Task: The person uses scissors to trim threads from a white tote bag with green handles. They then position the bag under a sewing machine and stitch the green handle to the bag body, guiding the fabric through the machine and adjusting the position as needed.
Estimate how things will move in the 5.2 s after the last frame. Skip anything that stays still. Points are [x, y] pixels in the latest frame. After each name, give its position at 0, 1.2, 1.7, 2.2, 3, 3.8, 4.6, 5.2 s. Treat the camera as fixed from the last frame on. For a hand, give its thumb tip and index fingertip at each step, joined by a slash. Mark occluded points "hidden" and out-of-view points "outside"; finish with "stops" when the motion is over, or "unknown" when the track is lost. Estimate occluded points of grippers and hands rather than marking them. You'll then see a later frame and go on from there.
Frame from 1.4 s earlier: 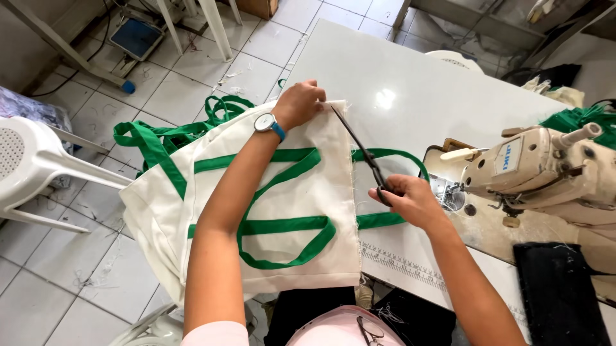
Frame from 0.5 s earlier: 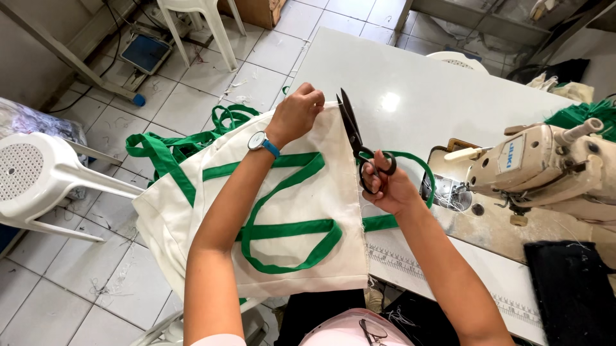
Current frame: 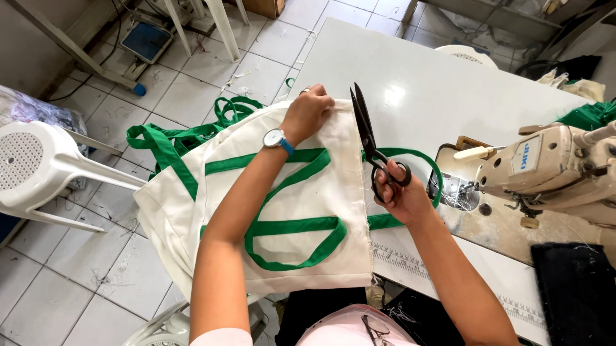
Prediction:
black metal scissors: [371, 150] [351, 153] [354, 147] [364, 154] [347, 146] [348, 150] [350, 151] [341, 146]
white tote bag with green handles: [287, 197] [289, 196] [290, 196] [281, 205] [274, 216] [269, 205] stops
left hand: [329, 110]/[330, 108] [317, 97]/[318, 99] [318, 97]/[319, 101] [321, 102]/[318, 100] [317, 90]/[319, 95] [302, 76]/[300, 76] [261, 61]/[268, 63] [272, 114]/[270, 112]
right hand: [392, 159]/[381, 180] [381, 155]/[368, 179] [378, 152]/[369, 170] [367, 193]/[389, 190] [350, 180]/[367, 179] [362, 185]/[371, 185] [361, 186]/[369, 186] [351, 184]/[363, 181]

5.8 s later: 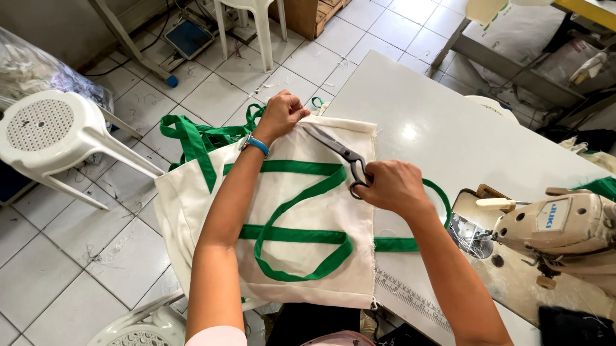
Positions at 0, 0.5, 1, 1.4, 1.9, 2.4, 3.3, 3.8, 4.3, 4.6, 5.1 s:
black metal scissors: [348, 155] [343, 154] [355, 154] [362, 150] [355, 150] [342, 148] [593, 329] [567, 304] [579, 300] stops
white tote bag with green handles: [294, 208] [292, 209] [289, 208] [288, 202] [291, 203] [287, 203] [326, 179] [335, 206] [355, 202] [353, 197] [351, 197]
left hand: [308, 112]/[301, 114] [301, 96]/[294, 103] [296, 119]/[295, 123] [252, 59]/[258, 72] [294, 117]/[295, 119] [295, 104]/[296, 103] [384, 152]/[379, 122] [403, 226]/[414, 190] [423, 230]/[436, 195] [424, 220]/[434, 187] [425, 217]/[434, 182]
right hand: [358, 189]/[376, 191] [352, 183]/[362, 184] [364, 185]/[371, 185] [368, 180]/[387, 186] [363, 181]/[377, 182] [354, 178]/[368, 178] outside [579, 341]/[579, 331] [463, 235]/[468, 214] [494, 236]/[505, 246] [477, 223]/[484, 224]

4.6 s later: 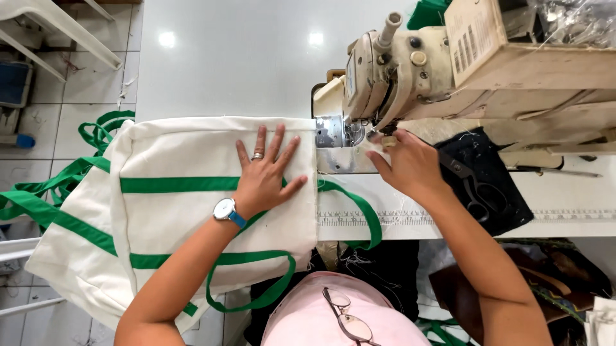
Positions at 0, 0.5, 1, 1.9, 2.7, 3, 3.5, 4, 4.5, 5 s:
white tote bag with green handles: [218, 208] [216, 209] [208, 206] [206, 209] [208, 203] [209, 204] [213, 200] [211, 199] [264, 187] [268, 178]
left hand: [306, 178]/[298, 139] [306, 173]/[296, 134] [298, 163]/[290, 127] [200, 178]/[193, 182] [309, 203]/[283, 200] [272, 195]/[269, 190] [275, 196]/[297, 194] [282, 188]/[284, 181] [334, 163]/[323, 111] [343, 146]/[340, 123]
right hand: [371, 154]/[387, 155] [357, 145]/[364, 143] [415, 227]/[430, 238] [315, 207]/[309, 192] [311, 219]/[305, 202] [305, 219]/[305, 189] [306, 218]/[307, 193] [312, 224]/[309, 198] [360, 185]/[362, 152] [365, 164]/[368, 142]

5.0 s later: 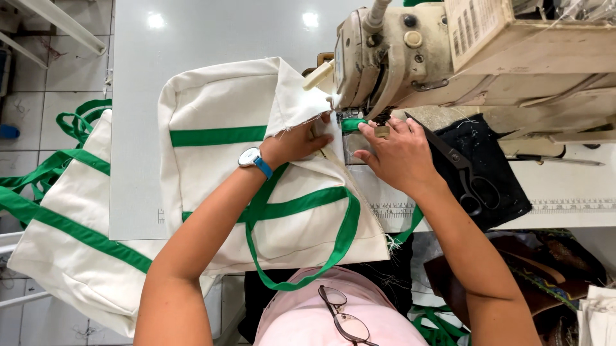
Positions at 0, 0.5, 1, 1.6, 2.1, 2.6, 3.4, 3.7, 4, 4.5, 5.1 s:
black metal scissors: [458, 161] [458, 161] [458, 161] [458, 161] [458, 161] [458, 161] [446, 151] [472, 184] [389, 207] [364, 175] [471, 165]
white tote bag with green handles: [258, 165] [265, 167] [268, 168] [266, 169] [257, 163] [227, 136] [223, 133] [220, 133] [221, 130] [220, 134] [222, 129]
left hand: [336, 131]/[333, 106] [343, 130]/[339, 109] [329, 136]/[333, 128] [328, 140]/[329, 139] [301, 206]/[304, 201] [246, 155]/[247, 149] [308, 189]/[304, 188] [313, 192]/[309, 191] [312, 190]/[310, 191] [313, 192]/[312, 193] [297, 247]/[305, 230]
right hand: [360, 150]/[363, 126] [352, 146]/[352, 121] [568, 137]/[563, 141] [552, 151]/[554, 145] [380, 210]/[370, 190] [366, 155]/[371, 153] [429, 151]/[436, 129] [443, 170]/[446, 156] [356, 208]/[371, 199] [326, 172]/[336, 164] [447, 149]/[443, 128]

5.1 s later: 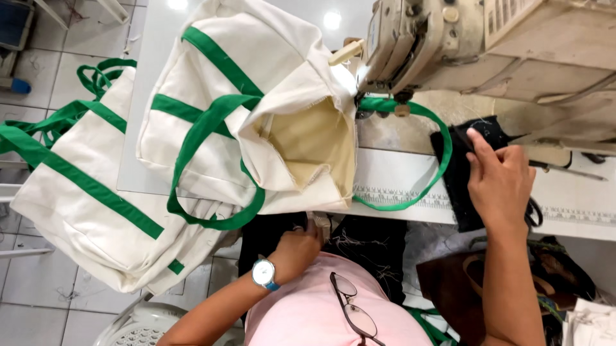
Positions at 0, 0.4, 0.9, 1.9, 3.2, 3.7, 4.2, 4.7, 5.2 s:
black metal scissors: [497, 173] [489, 171] [502, 191] stops
white tote bag with green handles: [246, 111] [247, 110] [258, 120] [259, 139] [269, 122] [268, 98] [276, 91] [270, 163] [275, 104]
left hand: [307, 239]/[317, 223] [337, 238]/[347, 179] [328, 226]/[323, 212] [328, 193]/[316, 162] [344, 143]/[367, 126] [337, 126]/[359, 107] [289, 154]/[296, 155] [339, 304]/[313, 295] [331, 215]/[327, 169]
right hand: [472, 156]/[471, 134] [474, 155]/[487, 138] [394, 175]/[384, 170] [351, 211]/[349, 205] [364, 186]/[359, 170] [359, 171]/[355, 159] [364, 168]/[358, 151] [365, 182]/[357, 176] [356, 182]/[351, 176]

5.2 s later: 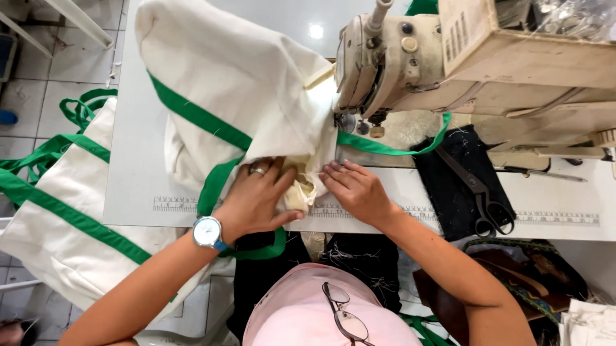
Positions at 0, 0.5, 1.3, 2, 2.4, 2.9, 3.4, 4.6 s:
white tote bag with green handles: [245, 108] [242, 98] [216, 141] [217, 151] [210, 176] [226, 181] [228, 121] [222, 140]
left hand: [302, 215]/[296, 169] [311, 159]/[286, 125] [265, 272]/[258, 268] [212, 222]/[209, 199] [227, 250]/[197, 263] [4, 237]/[40, 231] [126, 123]/[132, 122] [328, 197]/[338, 162]
right hand: [325, 180]/[320, 174] [335, 160]/[333, 161] [339, 156]/[329, 151] [338, 154]/[334, 144] [300, 196]/[273, 196] [322, 240]/[316, 223] [311, 260]/[310, 254] [313, 251]/[314, 253]

